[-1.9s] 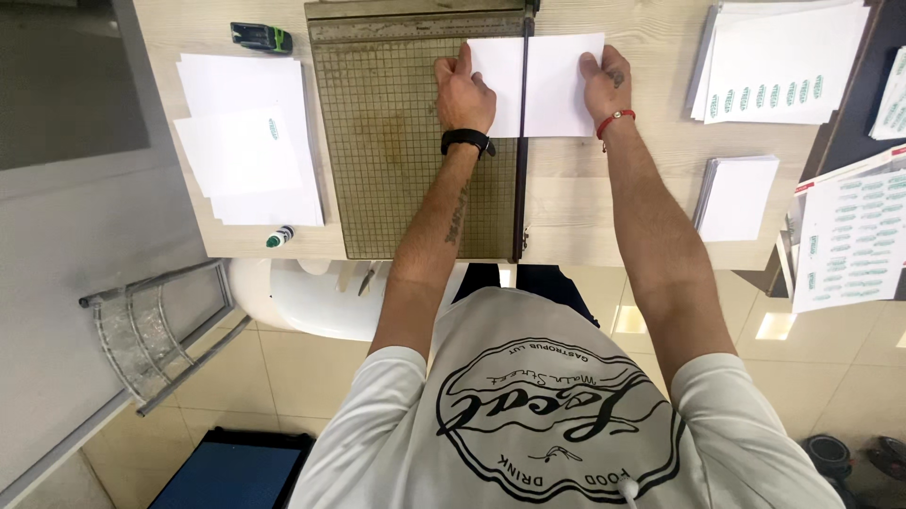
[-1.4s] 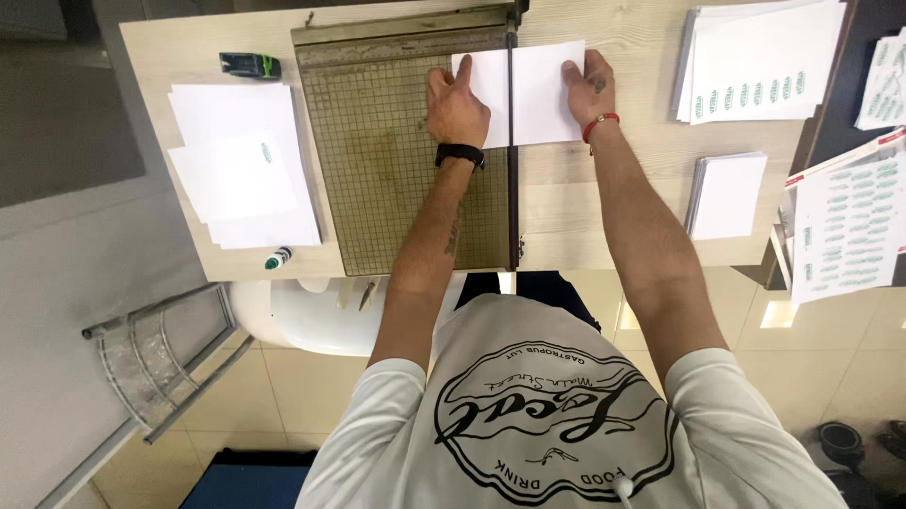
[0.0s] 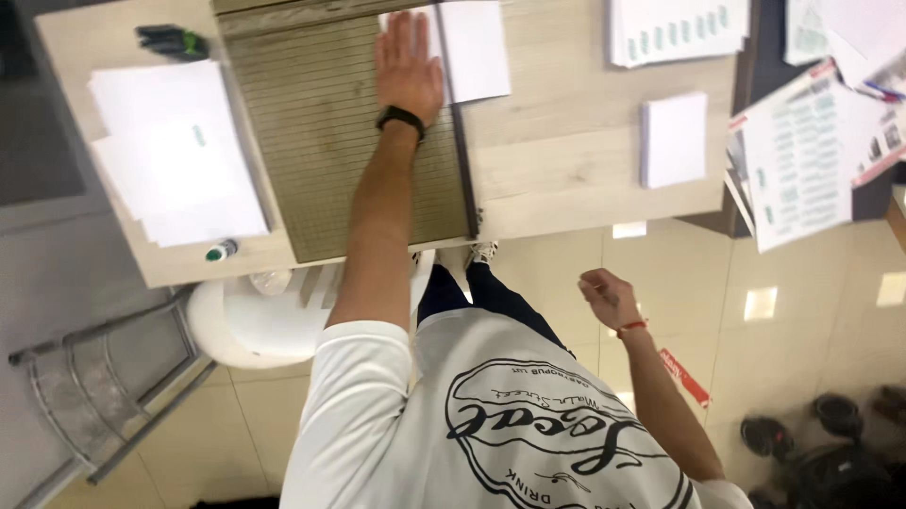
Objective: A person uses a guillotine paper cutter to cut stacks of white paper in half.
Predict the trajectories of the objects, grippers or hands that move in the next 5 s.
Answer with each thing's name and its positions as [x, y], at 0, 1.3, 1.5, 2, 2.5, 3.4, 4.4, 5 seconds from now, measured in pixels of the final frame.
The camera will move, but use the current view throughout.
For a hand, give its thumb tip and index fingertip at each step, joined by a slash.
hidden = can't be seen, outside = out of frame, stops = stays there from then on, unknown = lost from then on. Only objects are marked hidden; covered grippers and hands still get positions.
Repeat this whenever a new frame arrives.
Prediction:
stack of white paper: [450, 52] [438, 54] [438, 57] [444, 55] [453, 47] [414, 59] [418, 60] [420, 65]
black guillotine blade arm: [425, 6] [437, 83] [447, 140] [468, 136] [465, 124] [466, 122] hidden outside
right hand: [578, 281]/[580, 279] [377, 139]/[433, 189] [427, 277]/[453, 293] [473, 273]/[484, 256] [476, 258]/[464, 279] [484, 249]/[476, 267] unknown

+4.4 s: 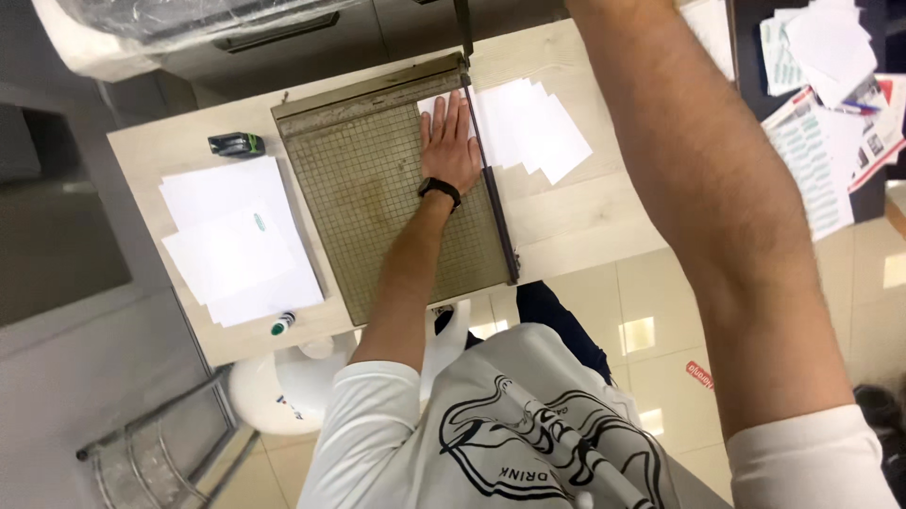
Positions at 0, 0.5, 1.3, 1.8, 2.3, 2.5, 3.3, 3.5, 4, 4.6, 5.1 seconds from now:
stack of white paper: [450, 130] [451, 134] [487, 135] [619, 142] [601, 164] [581, 175] [599, 165] [581, 167] [582, 175] [676, 184] [680, 185]
white paper half-sheets: [534, 129] [534, 129] [534, 129] [525, 129] [546, 160] [562, 179] hidden hidden hidden hidden hidden
left hand: [474, 139]/[464, 99] [468, 138]/[452, 103] [469, 136]/[453, 112] [538, 139]/[519, 105] [573, 183]/[553, 141] [585, 203]/[572, 158] [587, 169]/[589, 156] [571, 171]/[567, 160] [572, 181]/[567, 178] [664, 193]/[651, 172] [652, 195]/[622, 176]

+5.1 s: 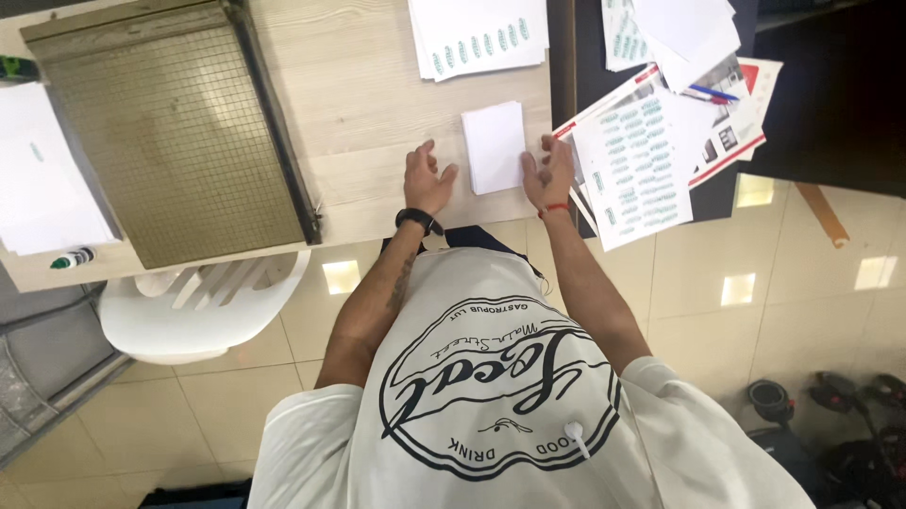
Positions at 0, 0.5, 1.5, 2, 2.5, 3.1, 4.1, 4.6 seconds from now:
white sheet with a row of green stamps: [481, 33] [481, 33] [445, 42] [407, 49] [472, 108] [654, 38] [622, 36] [622, 36]
left hand: [454, 166]/[430, 142] [425, 189]/[419, 178] [374, 124]/[384, 131] [366, 111]/[375, 112] [454, 139]/[448, 122] [403, 188]/[399, 179] [411, 206]/[410, 199] [394, 186]/[395, 184]
right hand: [523, 151]/[542, 134] [439, 112]/[448, 113] [407, 88]/[408, 72] [396, 109]/[398, 102] [497, 138]/[498, 146] [667, 60]/[649, 83] [400, 164]/[398, 168] [428, 93]/[426, 73]

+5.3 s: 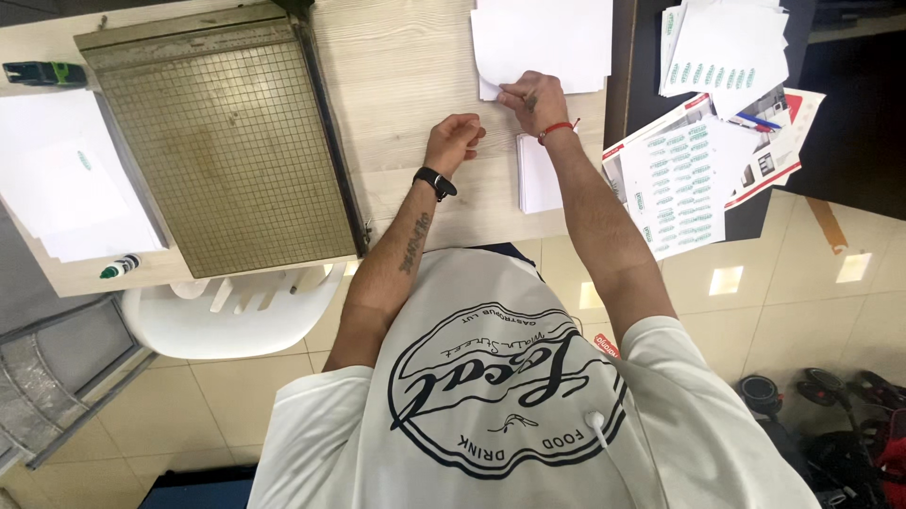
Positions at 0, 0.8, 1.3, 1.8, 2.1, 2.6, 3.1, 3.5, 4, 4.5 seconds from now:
stack of white paper: [542, 42] [537, 36] [542, 39] [536, 38] [530, 50] [523, 79] [460, 109] [461, 107] [416, 114] [427, 114]
left hand: [476, 120]/[480, 118] [472, 95]/[472, 89] [474, 99]/[483, 88] [483, 75]/[489, 77] [476, 80]/[480, 63] [460, 84]/[455, 89] [407, 110]/[414, 104] [420, 111]/[429, 103] [388, 137]/[385, 119] [400, 138]/[395, 121]
right hand: [496, 94]/[497, 96] [525, 78]/[523, 77] [514, 83]/[502, 85] [500, 83]/[496, 77] [485, 121]/[495, 89] [560, 81]/[591, 46] [501, 112]/[506, 97] [498, 103]/[493, 97] [494, 78]/[496, 59] [508, 59]/[500, 57]

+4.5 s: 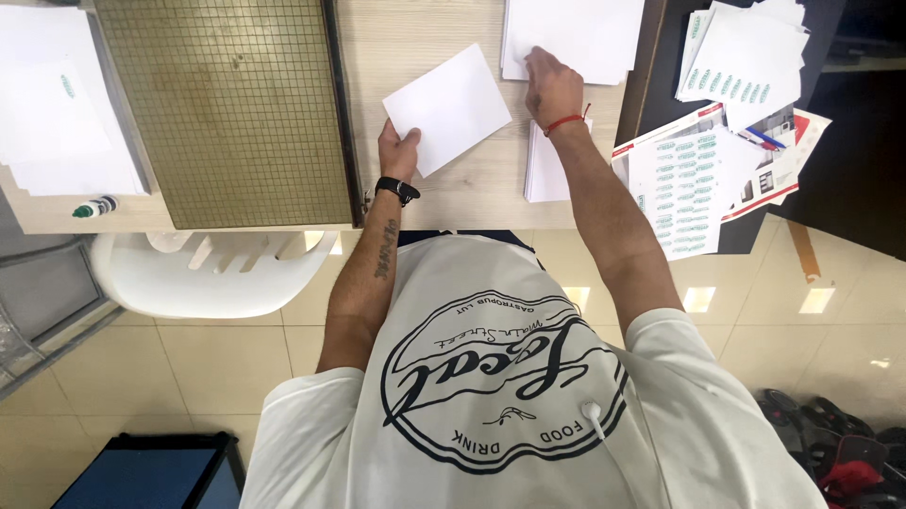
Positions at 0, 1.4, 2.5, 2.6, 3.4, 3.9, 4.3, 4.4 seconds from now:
stack of white paper: [447, 109] [461, 128] [316, 185] [289, 191] [275, 170] [373, 138] [384, 82] [387, 73]
left hand: [416, 129]/[413, 112] [417, 126]/[424, 116] [273, 203]/[276, 198] [243, 207]/[248, 204] [239, 185]/[214, 162] [329, 141]/[297, 108] [318, 80]/[307, 47] [319, 70]/[308, 36]
right hand: [536, 65]/[529, 61] [497, 132]/[497, 118] [354, 163]/[345, 160] [330, 171]/[317, 169] [420, 175]/[428, 165] [418, 123]/[417, 132] [427, 62]/[433, 81] [430, 52]/[434, 68]

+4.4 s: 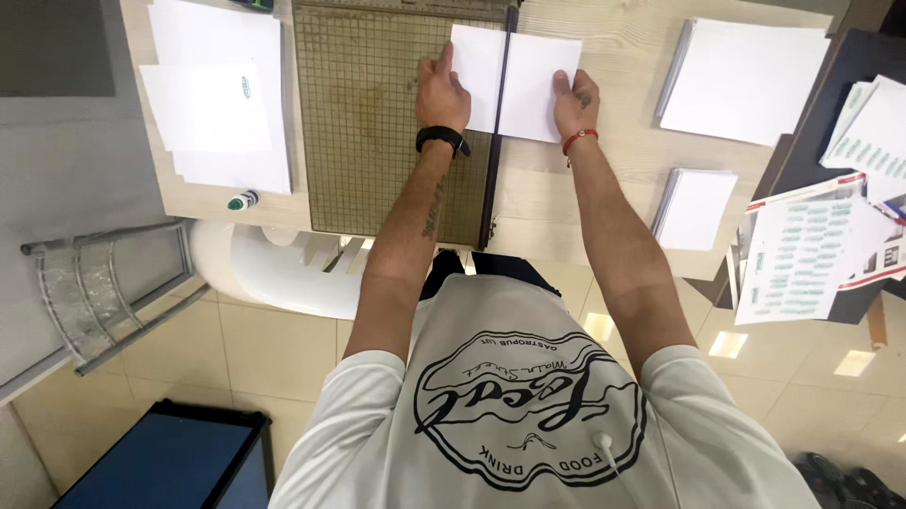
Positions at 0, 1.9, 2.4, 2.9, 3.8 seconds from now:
black guillotine blade arm: hidden hidden [391, 89] [479, 121] [491, 117]
stack of white paper: [514, 83] [485, 38] [480, 42] [485, 39] [499, 42]
left hand: [451, 74]/[446, 41] [468, 46]/outside [470, 54]/[475, 3] [470, 51]/[480, 2] [479, 57]/[490, 7]

